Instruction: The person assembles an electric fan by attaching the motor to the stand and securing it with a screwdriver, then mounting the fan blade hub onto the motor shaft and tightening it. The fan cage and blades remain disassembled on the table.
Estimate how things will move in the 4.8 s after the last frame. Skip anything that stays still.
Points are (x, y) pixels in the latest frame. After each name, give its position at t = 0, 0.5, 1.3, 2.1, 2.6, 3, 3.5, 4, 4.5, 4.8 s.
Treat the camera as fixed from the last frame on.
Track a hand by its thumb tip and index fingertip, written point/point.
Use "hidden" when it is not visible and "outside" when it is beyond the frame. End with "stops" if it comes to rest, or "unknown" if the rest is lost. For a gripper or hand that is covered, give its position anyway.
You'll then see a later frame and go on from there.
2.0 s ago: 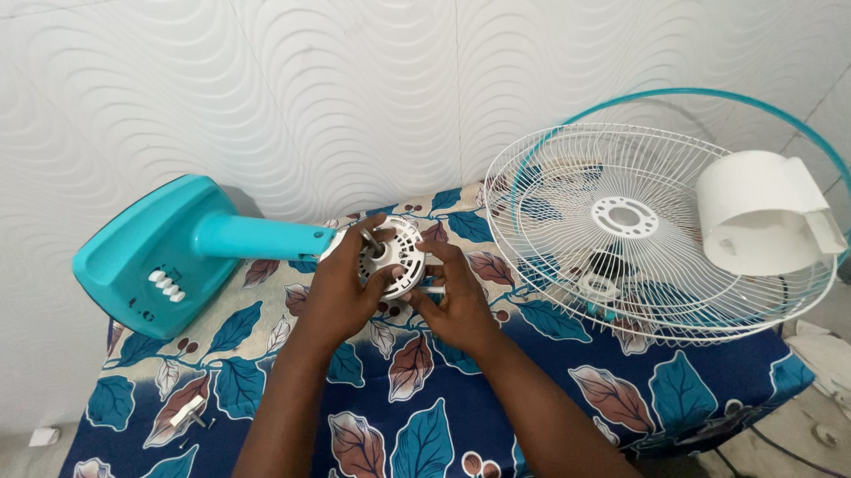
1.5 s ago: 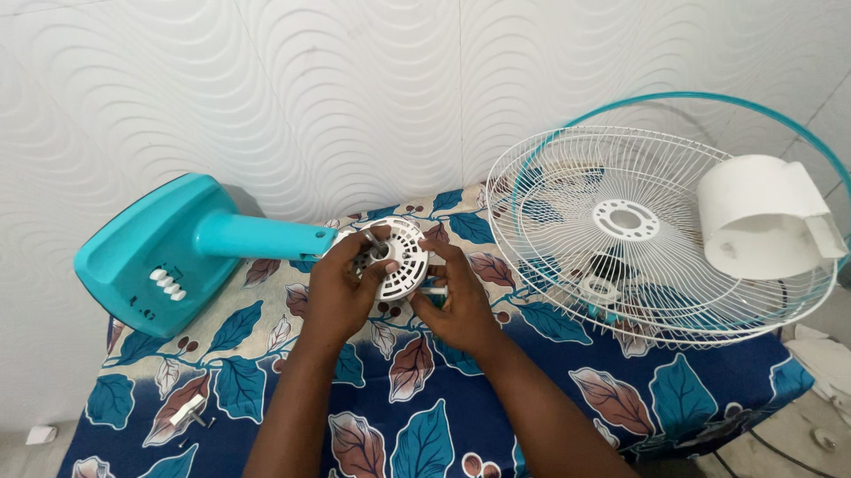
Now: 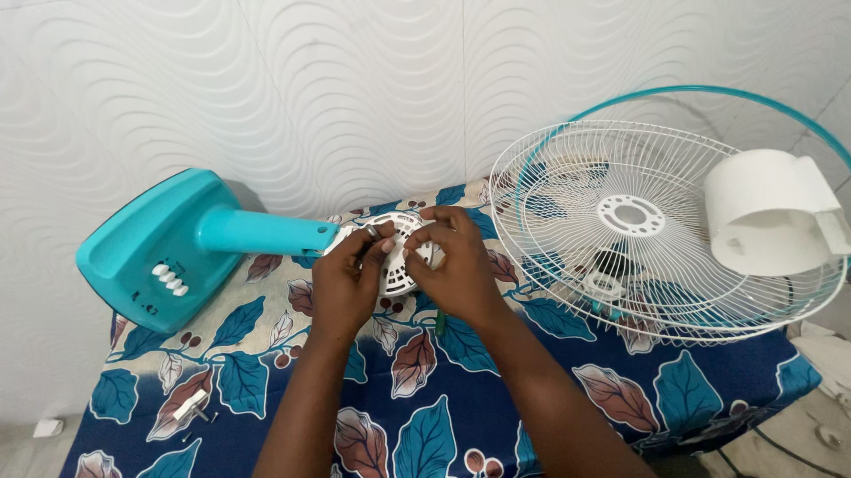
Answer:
left hand: (389, 243)/(388, 230) (390, 241)/(388, 231) (390, 240)/(390, 231) (390, 239)/(389, 232) (402, 248)/(389, 226) (401, 248)/(393, 236) (404, 256)/(394, 225) (397, 250)/(351, 198) (401, 260)/(398, 248) (402, 256)/(395, 246)
right hand: (408, 256)/(411, 244) (404, 256)/(416, 248) (409, 254)/(414, 246) (424, 260)/(412, 244) (420, 291)/(425, 219) (409, 291)/(430, 220) (409, 289)/(420, 243) stops

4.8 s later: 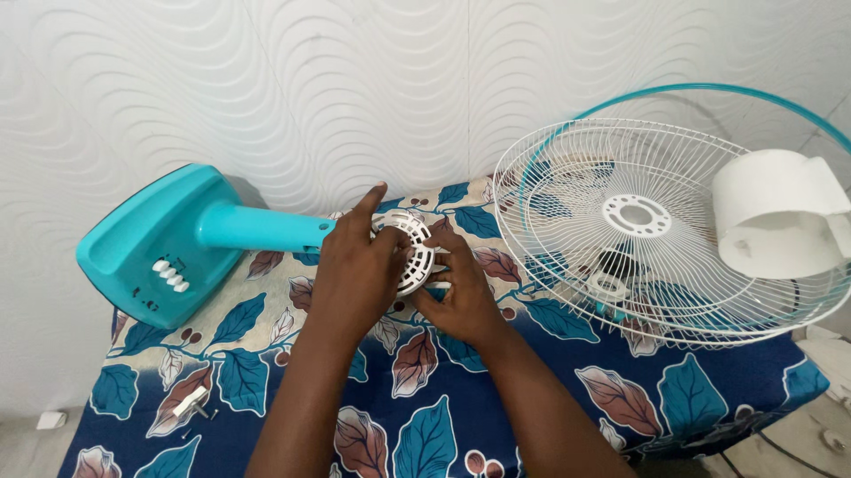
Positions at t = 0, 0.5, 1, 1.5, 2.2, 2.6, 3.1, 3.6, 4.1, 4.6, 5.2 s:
left hand: (404, 254)/(397, 244) (408, 252)/(396, 244) (396, 261)/(393, 245) (395, 258)/(393, 245) (396, 257)/(396, 241) (399, 255)/(396, 246) (403, 252)/(398, 246) (407, 254)/(404, 243) (412, 248)/(401, 239) (409, 248)/(403, 237) (404, 247)/(407, 230)
right hand: (408, 288)/(425, 240) (393, 308)/(430, 222) (392, 308)/(431, 226) (391, 311)/(428, 229) (391, 310)/(427, 221) (391, 310)/(428, 223) (392, 310)/(426, 226) (392, 303)/(429, 223) (392, 301)/(430, 219) stops

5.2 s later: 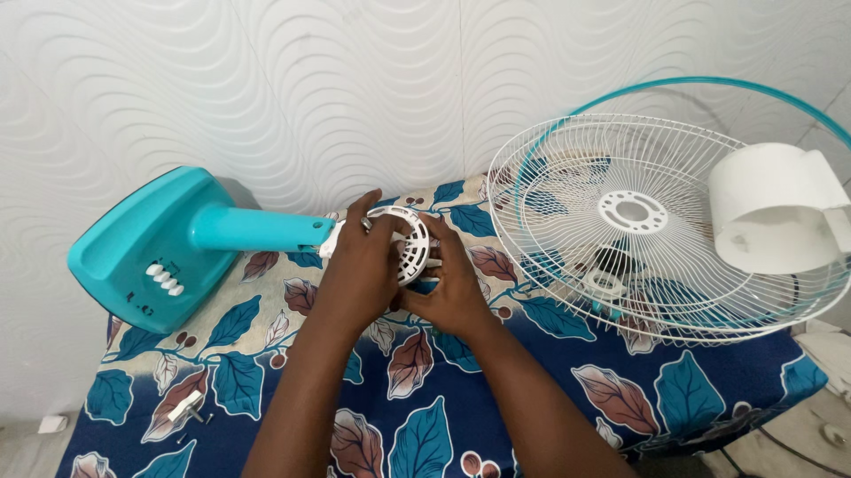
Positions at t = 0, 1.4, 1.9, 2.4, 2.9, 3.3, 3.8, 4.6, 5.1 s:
green screwdriver: hidden (432, 332) (385, 316) (372, 227) (380, 215) (382, 212) (385, 207) (377, 202) (377, 203)
left hand: (397, 247)/(400, 230) (451, 345)/(424, 317) (375, 312)/(364, 308) (366, 220)/(348, 199) (378, 208)/(363, 189) (376, 202)/(366, 185) (380, 198)/(376, 175) (373, 194)/(365, 165) (375, 199)/(362, 163)

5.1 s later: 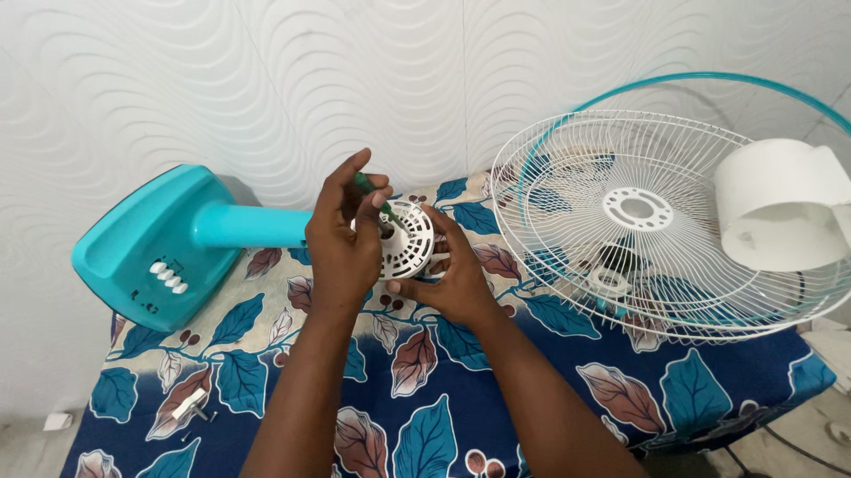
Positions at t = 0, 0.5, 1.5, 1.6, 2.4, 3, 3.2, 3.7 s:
left hand: (379, 196)/(365, 160) (380, 194)/(376, 162) (404, 194)/(387, 158) (402, 189)/(389, 161) (397, 192)/(382, 159) (391, 196)/(371, 163) (398, 190)/(379, 158) (396, 191)/(384, 151)

